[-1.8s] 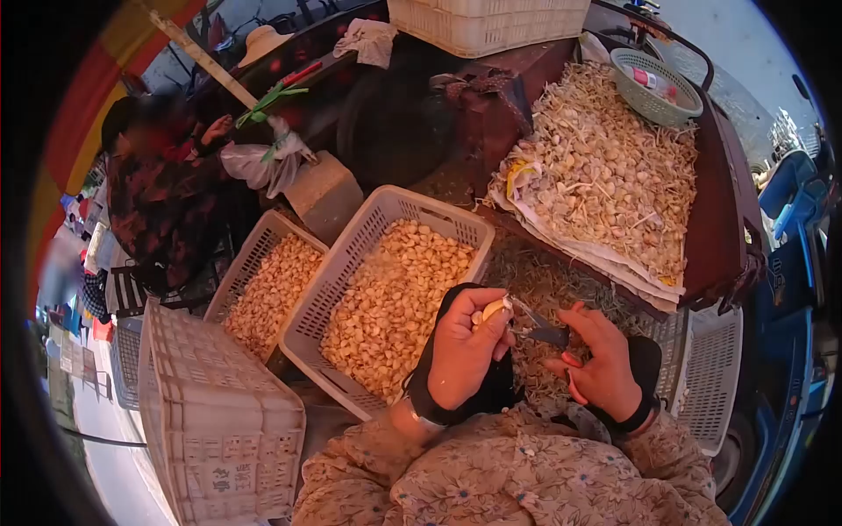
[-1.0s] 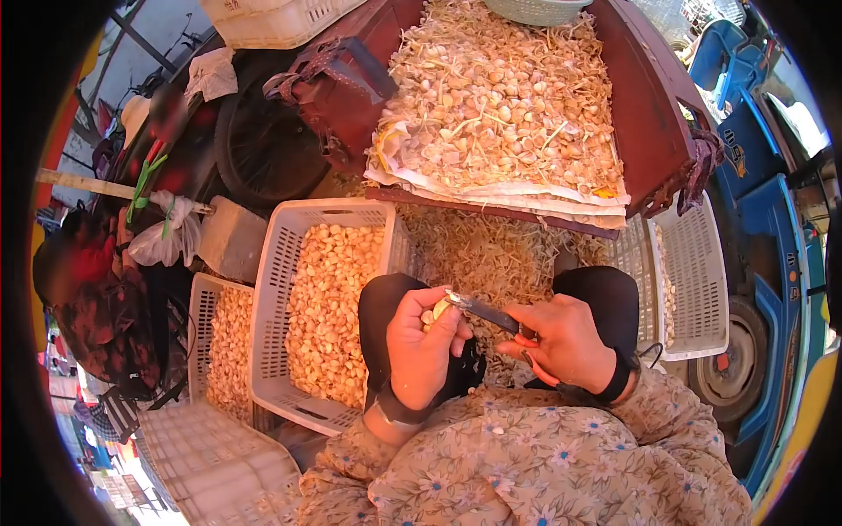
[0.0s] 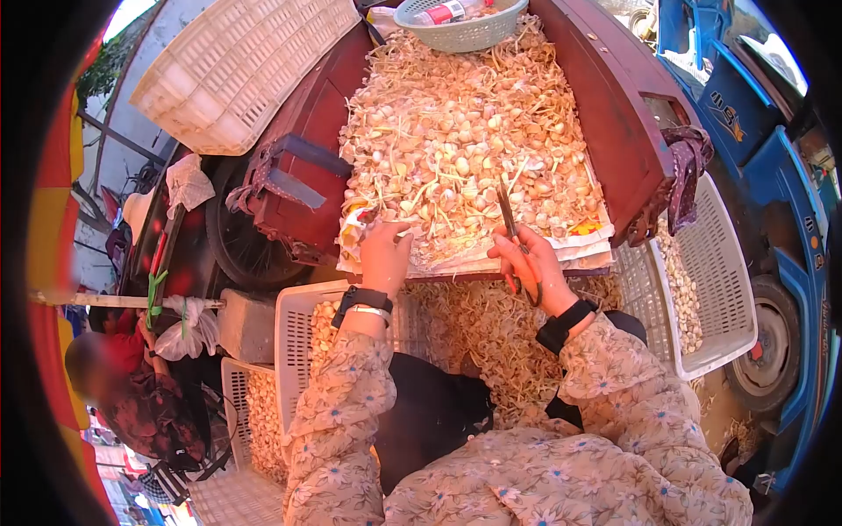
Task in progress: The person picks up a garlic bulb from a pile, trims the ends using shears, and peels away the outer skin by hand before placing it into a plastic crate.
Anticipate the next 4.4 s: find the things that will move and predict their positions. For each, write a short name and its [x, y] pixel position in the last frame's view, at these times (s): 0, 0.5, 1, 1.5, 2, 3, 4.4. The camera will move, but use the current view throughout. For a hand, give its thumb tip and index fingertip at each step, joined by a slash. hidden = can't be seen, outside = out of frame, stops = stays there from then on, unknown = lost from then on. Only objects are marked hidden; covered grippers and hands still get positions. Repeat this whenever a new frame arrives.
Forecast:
orange-handled shears: [516, 243] [518, 238] [513, 240] [492, 257] [542, 239] [521, 256] [525, 270]
small garlic bulb: hidden hidden hidden [442, 229] [454, 243] [456, 232] [472, 298]
left hand: [409, 238]/[407, 229] [422, 236]/[417, 229] [411, 214]/[403, 208] [442, 219]/[449, 218] [452, 234]/[457, 233] [455, 224]/[452, 214] [481, 303]/[482, 281]
right hand: [502, 235]/[497, 234] [503, 235]/[499, 234] [496, 241]/[494, 237] [486, 275]/[495, 251] [529, 237]/[522, 234] [510, 272]/[519, 250] [506, 291]/[500, 257]

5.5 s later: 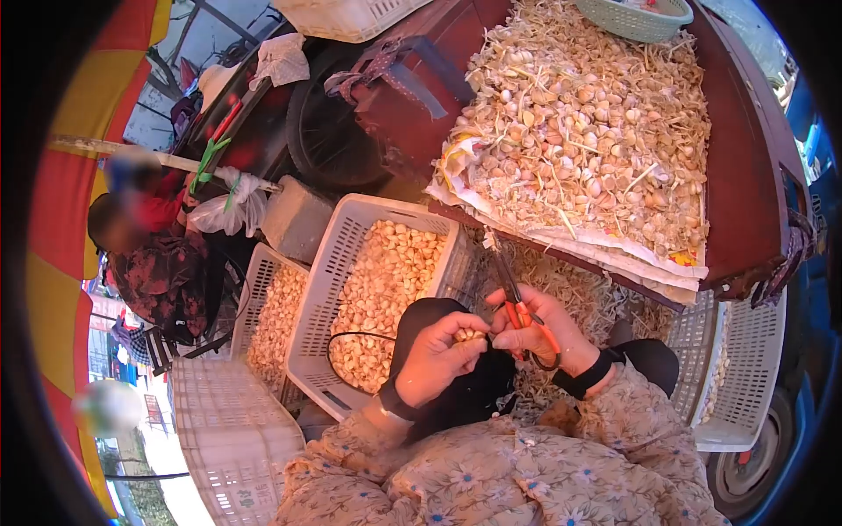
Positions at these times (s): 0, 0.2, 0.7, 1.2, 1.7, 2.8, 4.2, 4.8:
orange-handled shears: [516, 304] [596, 265] [647, 245] [625, 258] [570, 281] [633, 273] [637, 248] [642, 259]
small garlic bulb: hidden hidden hidden [579, 210] [488, 271] hidden hidden hidden
left hand: [482, 343]/[483, 331] [355, 283]/[355, 268] [573, 176]/[577, 158] [577, 225]/[590, 199] [460, 252]/[495, 253] [566, 159]/[574, 140] [610, 251]/[604, 220] [577, 282]/[577, 261]
right hand: [495, 341]/[495, 304] [579, 263]/[571, 253] [651, 238]/[621, 229] [622, 256]/[602, 247] [563, 282]/[546, 273] [629, 267]/[609, 262] [613, 251]/[619, 224] [630, 250]/[627, 240]

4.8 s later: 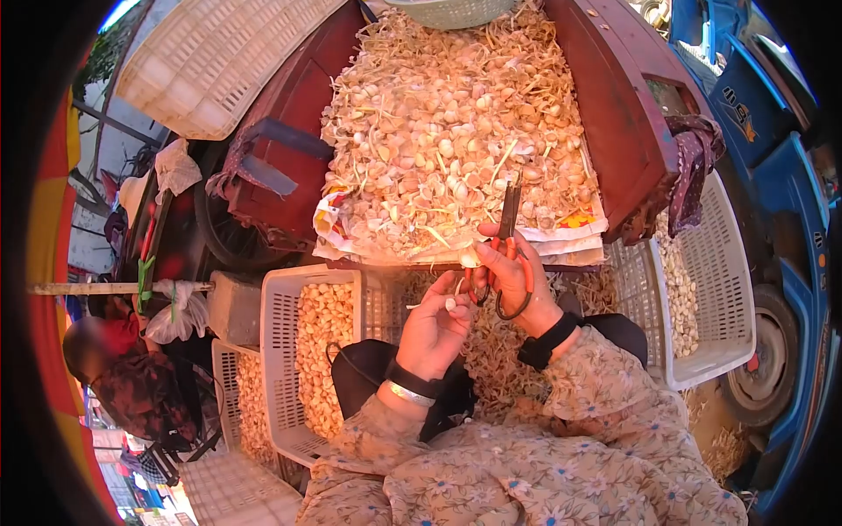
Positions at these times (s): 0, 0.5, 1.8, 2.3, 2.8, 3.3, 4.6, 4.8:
orange-handled shears: [505, 246] [493, 258] [477, 310] [480, 320] [491, 292] [457, 322] [385, 387] [421, 326]
small garlic bulb: [471, 258] [458, 272] [418, 304] [415, 316] [425, 336] [431, 347] [321, 364] [307, 366]
left hand: [451, 292]/[449, 271] [418, 323]/[412, 301] [417, 305]/[415, 296] [417, 318]/[412, 306] [421, 332]/[420, 324] [439, 346]/[435, 347] [383, 369]/[393, 359] [299, 357]/[302, 352]
right hand: [484, 245]/[485, 234] [470, 261]/[472, 248] [474, 327]/[468, 291] [474, 334]/[468, 303] [472, 311]/[471, 286] [435, 338]/[432, 312] [387, 394]/[364, 374] [399, 344]/[398, 309]

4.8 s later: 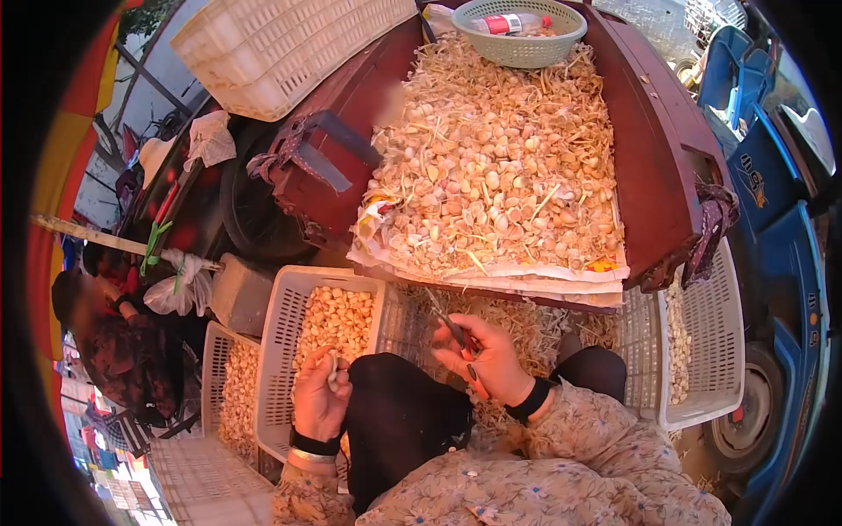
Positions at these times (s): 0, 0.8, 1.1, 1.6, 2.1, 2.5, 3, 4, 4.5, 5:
orange-handled shears: [463, 342] [549, 283] [550, 282] [534, 275] [520, 303] [507, 310] [490, 329] [508, 327] [560, 285] [559, 290]
small garlic bulb: hidden hidden hidden hidden hidden [449, 288] [430, 312] hidden hidden hidden
left hand: [325, 357]/[328, 352] [450, 212]/[447, 200] [459, 206]/[456, 204] [454, 207]/[459, 197] [509, 293]/[506, 275] [465, 299]/[460, 283] [444, 322]/[440, 309] [308, 396]/[297, 383] [508, 182]/[505, 167] [474, 221]/[465, 211]
right hand: [440, 357]/[443, 324] [526, 278]/[531, 262] [528, 281]/[534, 264] [528, 285]/[530, 273] [520, 318]/[531, 302] [506, 323]/[511, 294] [483, 342]/[488, 314] [483, 328]/[485, 306] [547, 276]/[540, 266] [543, 281]/[537, 269]

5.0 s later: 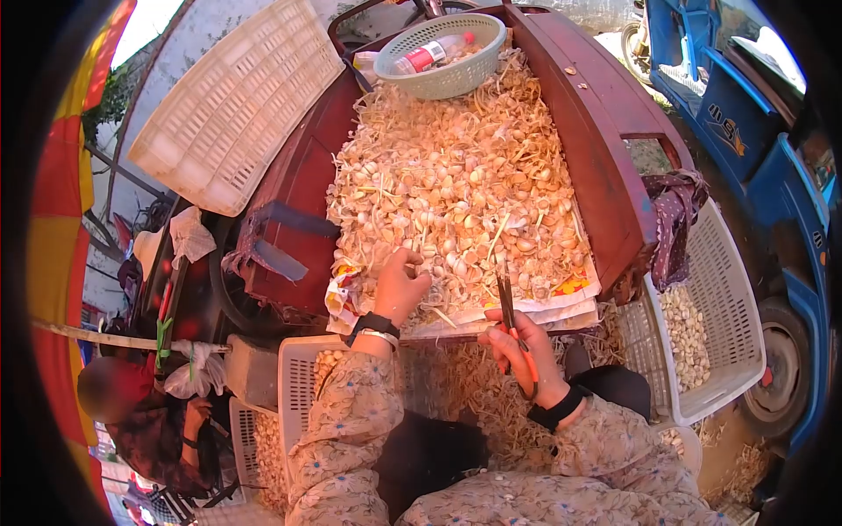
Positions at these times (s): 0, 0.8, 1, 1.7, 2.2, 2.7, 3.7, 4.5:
orange-handled shears: [513, 334] [480, 349] [482, 359] [476, 366] [467, 386] [454, 400] hidden [421, 442]
small garlic bulb: hidden [432, 339] [429, 357] [421, 367] [411, 384] [403, 392] hidden hidden
left hand: [429, 276]/[419, 268] [432, 351]/[430, 307] [433, 368]/[437, 324] [427, 377]/[414, 355] [418, 394]/[414, 365] [410, 391]/[407, 377] unknown
right hand: [492, 332]/[489, 317] [480, 361]/[477, 328] [487, 369]/[475, 340] [479, 382]/[470, 346] [470, 400]/[463, 375] [468, 414]/[476, 407] unknown

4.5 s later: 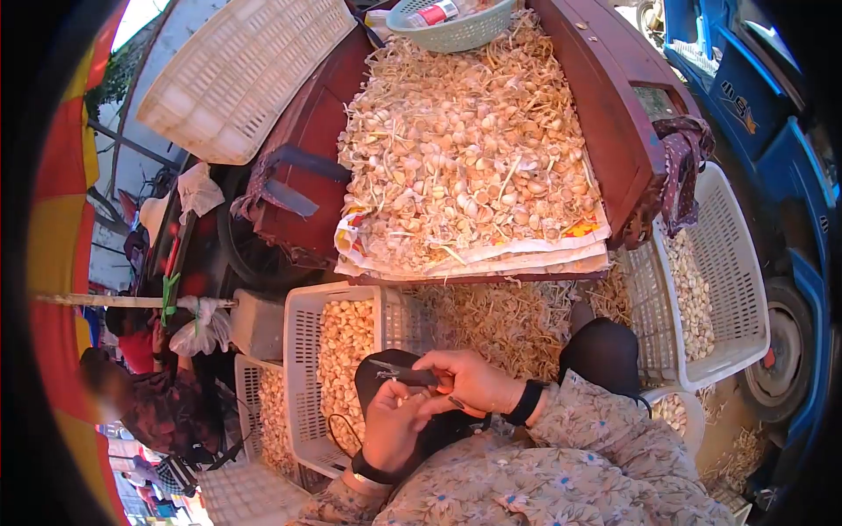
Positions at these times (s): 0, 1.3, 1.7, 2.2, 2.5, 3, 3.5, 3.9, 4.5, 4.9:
orange-handled shears: [429, 379] [503, 252] [500, 268] [501, 297] [497, 276] [450, 336] [470, 297] [502, 271] [508, 267] [481, 283]
small garlic bulb: hidden [449, 209] [450, 247] [438, 277] [443, 297] [426, 359] hidden hidden hidden hidden
left hand: [412, 390]/[404, 391] [453, 216]/[451, 195] [452, 253]/[449, 236] [440, 278]/[430, 271] [444, 302]/[439, 291] [432, 359]/[427, 351] [326, 391]/[314, 383] [394, 239]/[382, 231] [389, 232]/[382, 218] [413, 269]/[406, 249]
right hand: [424, 406]/[418, 370] [492, 270]/[502, 241] [493, 283]/[497, 247] [480, 300]/[481, 287] [477, 292]/[472, 266] [434, 367]/[424, 333] [441, 320]/[443, 293] [475, 280]/[479, 265] [483, 273]/[486, 258] [473, 301]/[475, 272]

